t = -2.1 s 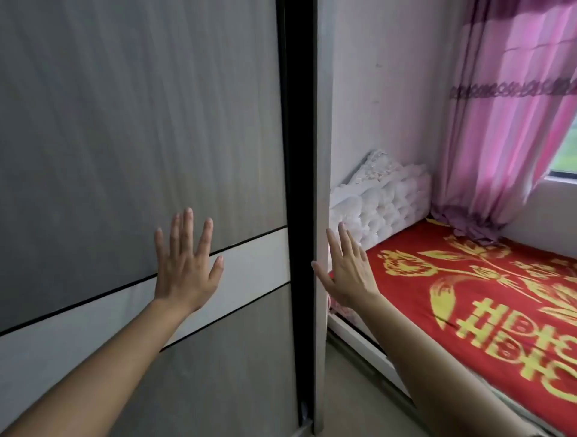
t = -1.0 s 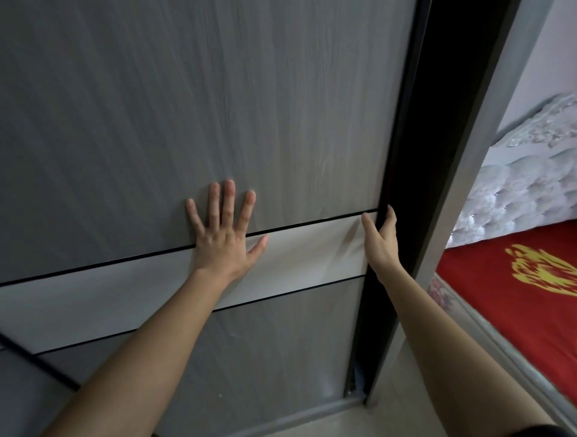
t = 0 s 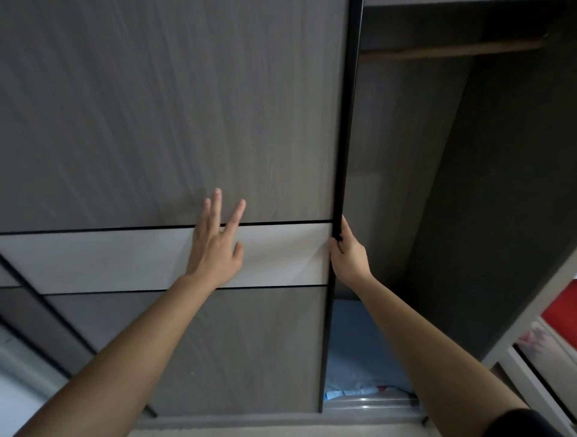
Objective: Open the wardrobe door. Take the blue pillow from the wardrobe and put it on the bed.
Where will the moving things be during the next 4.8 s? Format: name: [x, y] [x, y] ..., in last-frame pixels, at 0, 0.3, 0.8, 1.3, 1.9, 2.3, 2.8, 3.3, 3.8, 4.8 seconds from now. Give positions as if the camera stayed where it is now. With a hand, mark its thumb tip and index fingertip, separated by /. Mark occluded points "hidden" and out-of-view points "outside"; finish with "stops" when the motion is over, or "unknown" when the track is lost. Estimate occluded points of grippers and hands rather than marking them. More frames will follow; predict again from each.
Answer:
gray sliding wardrobe door: [167, 252] [126, 258] [90, 258] [284, 366] stops
blue pillow: [361, 347] [361, 347] [361, 347] [361, 347] [361, 347] [361, 347] [361, 347] [346, 338] [363, 325] [454, 409]
left hand: [238, 243]/[238, 200] [211, 255]/[218, 211] [175, 260]/[181, 214] [304, 260]/[307, 232] [374, 279]/[369, 256] [360, 325]/[354, 306] [343, 382]/[340, 355] [334, 364]/[342, 354] [339, 326]/[343, 320] [416, 375]/[435, 369]
right hand: [333, 239]/[343, 213] [289, 249]/[295, 216] [250, 254]/[257, 221] [372, 260]/[378, 244] [432, 287]/[439, 275] [402, 325]/[409, 317] [370, 381]/[374, 357] [372, 369]/[369, 354] [379, 344]/[375, 322] [498, 426]/[487, 404]

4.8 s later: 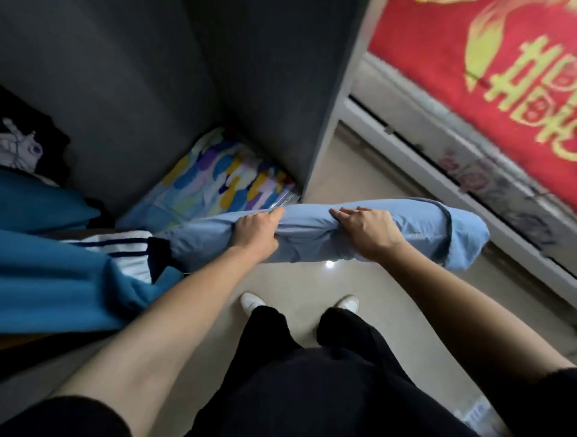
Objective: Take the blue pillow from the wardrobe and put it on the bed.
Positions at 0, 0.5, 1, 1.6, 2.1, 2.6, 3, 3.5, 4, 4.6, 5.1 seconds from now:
blue pillow: [311, 234] [521, 181] outside outside outside outside outside outside outside outside outside
left hand: [267, 235]/[281, 209] [503, 167]/[530, 140] outside outside outside outside outside outside outside outside outside
right hand: [348, 228]/[334, 210] outside outside outside outside outside [468, 16]/[491, 38] [475, 14]/[494, 48] outside outside/[492, 7] outside

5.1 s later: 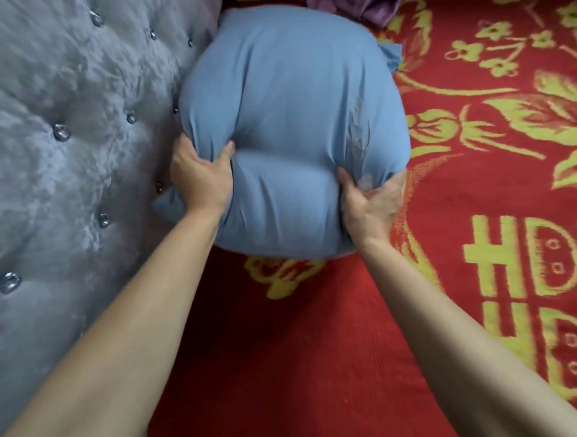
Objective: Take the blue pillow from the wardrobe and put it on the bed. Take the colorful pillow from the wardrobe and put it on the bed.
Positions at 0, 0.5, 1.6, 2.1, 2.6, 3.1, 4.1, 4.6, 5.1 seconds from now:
blue pillow: [293, 126] [276, 152] [295, 165] stops
left hand: [229, 141]/[195, 137] [224, 226]/[197, 207] unknown
right hand: [341, 168]/[386, 166] [312, 232]/[350, 213] unknown

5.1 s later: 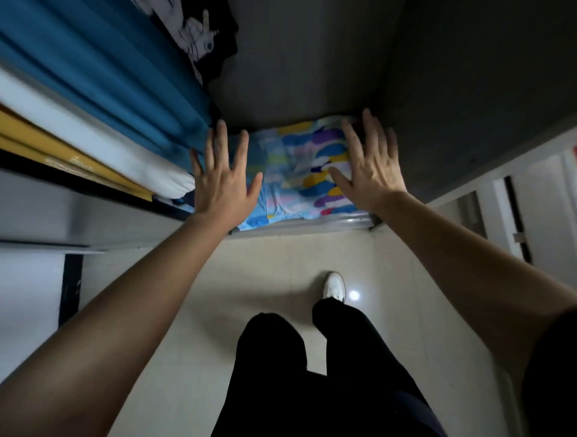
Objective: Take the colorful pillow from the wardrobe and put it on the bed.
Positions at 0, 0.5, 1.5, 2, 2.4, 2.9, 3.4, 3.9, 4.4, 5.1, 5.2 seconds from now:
colorful feather-print pillow: [293, 171] [293, 171] [287, 172] [291, 191] [297, 216] [333, 282] outside outside outside outside outside
left hand: [259, 174]/[240, 133] [276, 204]/[271, 181] [271, 195]/[277, 186] [259, 199]/[268, 190] [280, 218]/[279, 200] [289, 280]/[302, 249] outside/[542, 417] outside outside outside outside
right hand: [333, 168]/[350, 122] [314, 207]/[320, 183] [301, 200]/[311, 184] [316, 201]/[311, 185] [326, 232]/[317, 212] [360, 289]/[348, 259] outside outside unknown

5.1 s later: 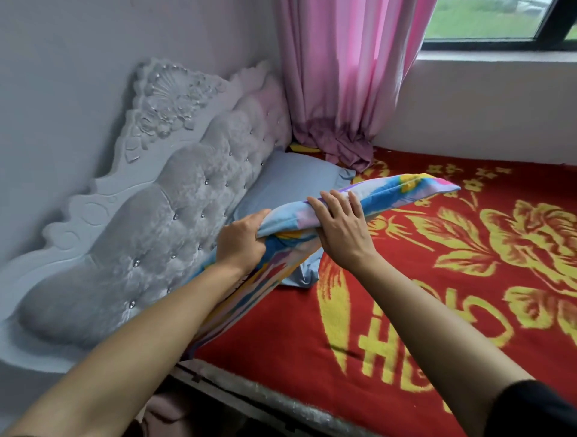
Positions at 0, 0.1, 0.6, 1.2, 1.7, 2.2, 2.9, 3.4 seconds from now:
colorful feather-print pillow: [288, 248] [288, 235] [281, 189] [276, 216] [268, 209] [281, 198] stops
left hand: [258, 238]/[271, 210] [258, 224]/[271, 197] [271, 169]/[271, 163] [253, 229]/[246, 215] [237, 199]/[231, 201] [254, 201]/[247, 193] [250, 211]/[241, 204] [248, 217]/[239, 208]
right hand: [320, 224]/[315, 200] [319, 213]/[313, 191] [300, 205]/[312, 187] [270, 243]/[282, 237] [285, 219]/[300, 227] [298, 210]/[323, 211] [291, 222]/[315, 219] [295, 225]/[316, 225]

